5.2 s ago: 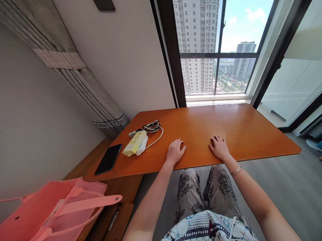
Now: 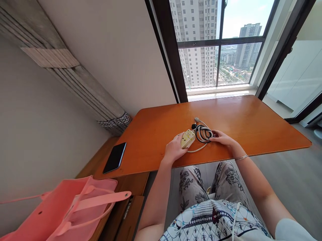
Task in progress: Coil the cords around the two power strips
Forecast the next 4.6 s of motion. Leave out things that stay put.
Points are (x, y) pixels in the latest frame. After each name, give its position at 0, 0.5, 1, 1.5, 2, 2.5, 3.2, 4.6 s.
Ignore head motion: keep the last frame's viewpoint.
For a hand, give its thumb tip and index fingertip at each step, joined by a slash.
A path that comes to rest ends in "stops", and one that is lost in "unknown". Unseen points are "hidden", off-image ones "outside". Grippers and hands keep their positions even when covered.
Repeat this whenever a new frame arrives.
yellow power strip with black cord: (187, 139) (189, 140) (189, 139) (182, 137) (164, 134) (167, 134) (170, 136) hidden
white power strip with white cord: (191, 142) (194, 142) (193, 143) (187, 138) (170, 133) (174, 136) (166, 142) (166, 142)
left hand: (186, 147)/(184, 133) (186, 147)/(186, 133) (187, 147)/(186, 133) (181, 144)/(178, 131) (168, 140)/(159, 130) (172, 140)/(163, 130) (177, 136)/(171, 130) unknown
right hand: (208, 139)/(207, 133) (211, 134)/(216, 132) (216, 131)/(216, 131) (224, 126)/(228, 127) (248, 125)/(247, 124) (241, 126)/(237, 126) (220, 142)/(217, 139) (212, 147)/(209, 144)

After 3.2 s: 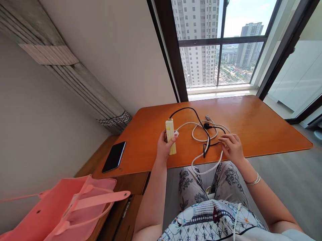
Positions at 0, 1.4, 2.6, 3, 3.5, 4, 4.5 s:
yellow power strip with black cord: (171, 136) hidden (175, 142) (177, 142) (181, 145) (182, 146) (185, 149)
right hand: (220, 142)/(217, 139) (212, 148)/(210, 145) (223, 142)/(222, 138) (210, 149)/(208, 147) (208, 149)/(205, 144) (207, 141)/(207, 133) (208, 139)/(209, 133)

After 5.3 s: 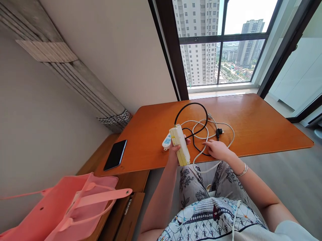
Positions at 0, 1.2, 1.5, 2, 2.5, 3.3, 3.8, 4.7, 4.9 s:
yellow power strip with black cord: (180, 145) (160, 141) (168, 141) (180, 142) (190, 140) (189, 139) (192, 143) (196, 139) (199, 141)
left hand: (181, 145)/(181, 135) (159, 141)/(161, 132) (167, 143)/(171, 132) (183, 142)/(180, 132) (194, 142)/(189, 130) (194, 139)/(185, 129) (193, 122)/(195, 125) (197, 123)/(202, 122) (204, 126)/(210, 125)
right hand: (208, 148)/(203, 144) (207, 128)/(206, 129) (213, 121)/(210, 123) (250, 113)/(249, 111) (244, 119)/(241, 113) (219, 128)/(215, 131) (207, 114)/(206, 112) (210, 136)/(204, 129) (205, 135)/(201, 133)

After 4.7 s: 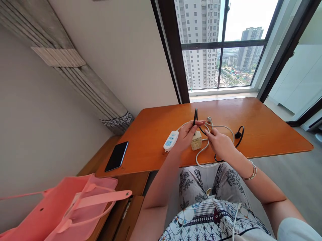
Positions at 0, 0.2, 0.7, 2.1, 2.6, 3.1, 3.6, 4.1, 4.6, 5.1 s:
yellow power strip with black cord: (196, 141) (199, 143) (193, 144) (201, 155) (198, 158) (197, 158) (195, 160) (193, 160) (196, 154) (201, 158)
left hand: (198, 125)/(202, 125) (204, 128)/(210, 128) (196, 123)/(201, 124) (174, 120)/(187, 133) (164, 121)/(184, 130) (165, 125)/(182, 136) (152, 125)/(169, 139) (152, 123)/(166, 138) (169, 124)/(175, 138) (197, 134)/(198, 142)
right hand: (210, 138)/(204, 131) (206, 137)/(201, 135) (214, 149)/(214, 146) (207, 135)/(203, 123) (210, 130)/(207, 126) (206, 122)/(206, 124) (227, 102)/(221, 104) (227, 118)/(226, 117) (215, 146)/(214, 146) (208, 147)/(203, 146)

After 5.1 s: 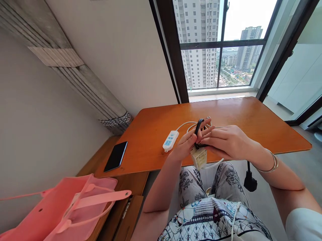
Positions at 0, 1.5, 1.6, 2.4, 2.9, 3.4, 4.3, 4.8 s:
yellow power strip with black cord: (199, 157) (200, 169) (201, 169) (202, 169) (199, 158) (196, 155) (198, 178) (200, 174)
left hand: (195, 134)/(197, 142) (196, 127)/(192, 139) (196, 127)/(191, 139) (193, 129)/(190, 140) (177, 121)/(179, 138) (201, 135)/(204, 137) (202, 128)/(200, 139) (198, 124)/(196, 136)
right hand: (207, 147)/(201, 146) (206, 128)/(201, 128) (207, 129)/(202, 128) (209, 124)/(205, 131) (205, 143)/(201, 133) (208, 143)/(207, 144) (226, 120)/(214, 111) (208, 128)/(205, 129)

